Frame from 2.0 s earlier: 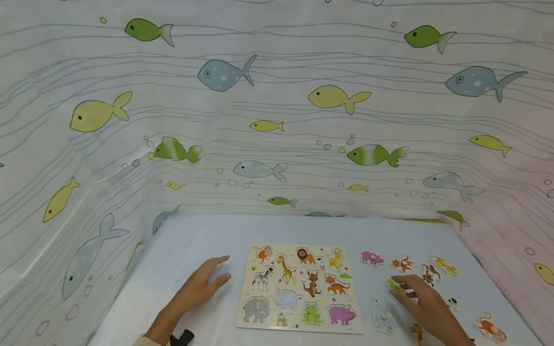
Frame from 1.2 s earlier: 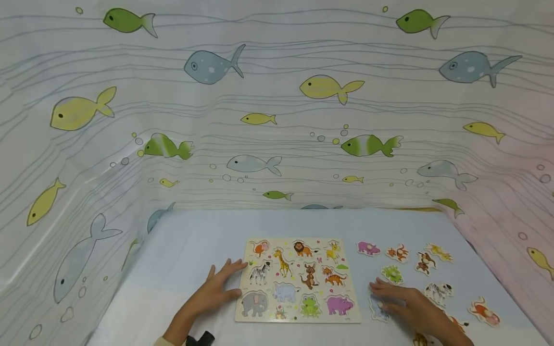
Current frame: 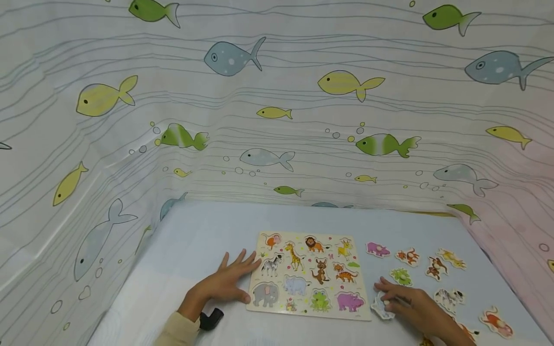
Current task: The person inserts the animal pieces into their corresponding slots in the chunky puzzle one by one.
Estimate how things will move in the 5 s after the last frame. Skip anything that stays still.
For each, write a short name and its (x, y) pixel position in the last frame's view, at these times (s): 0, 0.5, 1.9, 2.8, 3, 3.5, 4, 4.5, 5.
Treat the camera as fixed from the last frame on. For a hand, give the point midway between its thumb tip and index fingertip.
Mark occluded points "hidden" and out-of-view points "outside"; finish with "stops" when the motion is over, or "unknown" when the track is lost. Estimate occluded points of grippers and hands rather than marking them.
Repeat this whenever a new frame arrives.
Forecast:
light blue rhino puzzle piece: (382, 306) (366, 288) (295, 279) (290, 284) (290, 285) (290, 284) (289, 284) (291, 284) (297, 285)
right hand: (379, 306) (361, 287) (290, 275) (284, 284) (284, 284) (283, 283) (284, 286) (283, 283) (329, 259)

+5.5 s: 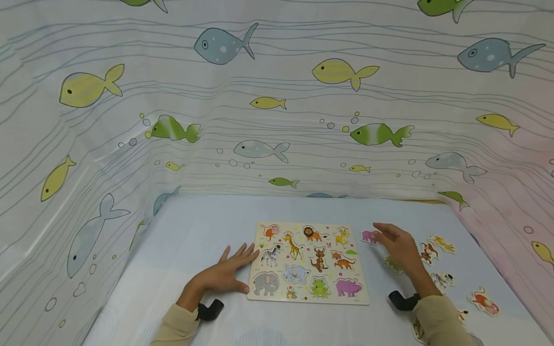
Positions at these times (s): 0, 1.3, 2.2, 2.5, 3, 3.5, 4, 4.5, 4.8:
purple hippo puzzle piece: (371, 236) (372, 237) (371, 237) (371, 237) (372, 236) (371, 243) (365, 257) (353, 272) (349, 283)
right hand: (370, 229) (369, 235) (368, 236) (368, 235) (371, 234) (369, 243) (364, 256) (352, 272) (347, 282)

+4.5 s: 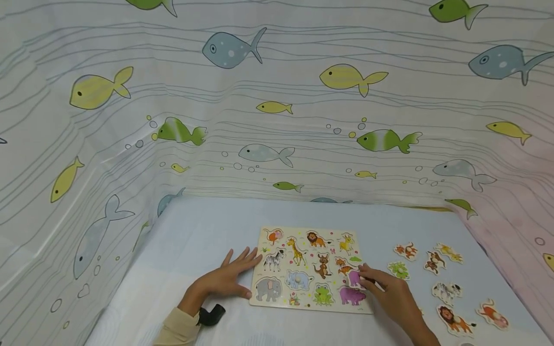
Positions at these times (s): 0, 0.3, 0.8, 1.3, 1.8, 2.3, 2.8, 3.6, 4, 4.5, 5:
purple hippo puzzle piece: (357, 280) (353, 290) (351, 296) stops
right hand: (356, 280) (351, 290) (347, 296) (347, 295) (346, 296) (348, 292) (395, 271) stops

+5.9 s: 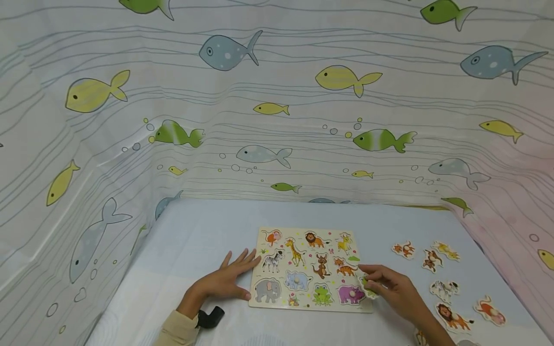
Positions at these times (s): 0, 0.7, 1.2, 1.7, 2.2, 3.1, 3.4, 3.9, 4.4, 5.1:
green frog puzzle piece: (369, 286) (351, 291) (338, 290) (325, 292) stops
right hand: (364, 286) (344, 288) (331, 287) (317, 290) (313, 292) (312, 295) (312, 296) (311, 291) (350, 263) (404, 245)

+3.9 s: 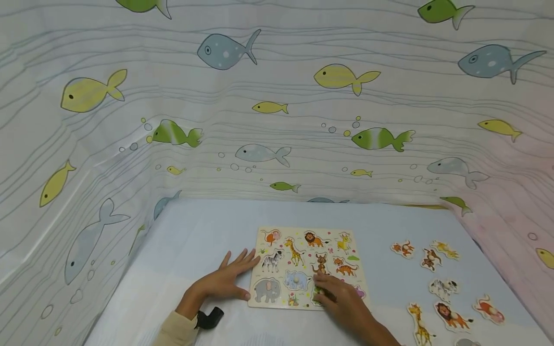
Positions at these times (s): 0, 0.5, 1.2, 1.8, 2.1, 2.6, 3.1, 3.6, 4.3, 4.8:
orange tiger puzzle piece: (403, 249) (403, 249) (403, 249) (402, 249) (401, 249) (401, 249) (400, 246) (392, 242) (361, 251) (352, 255)
right hand: (310, 291) (350, 262) (403, 244) (401, 247) (400, 248) (400, 246) (399, 249) (390, 245) (357, 255) (348, 260)

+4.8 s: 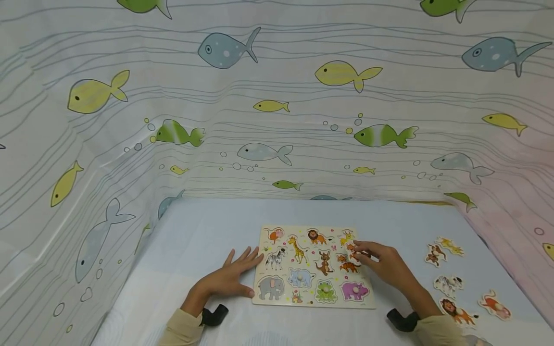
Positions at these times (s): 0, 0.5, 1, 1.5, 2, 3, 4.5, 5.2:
orange tiger puzzle piece: (355, 253) (349, 261) stops
yellow animal puzzle piece: (451, 246) (451, 246) (451, 246) (451, 246) (451, 246) (451, 246) (445, 246) (438, 230)
right hand: (351, 257) (343, 265) (341, 264) (339, 264) (340, 266) (372, 243) (447, 245) (439, 227)

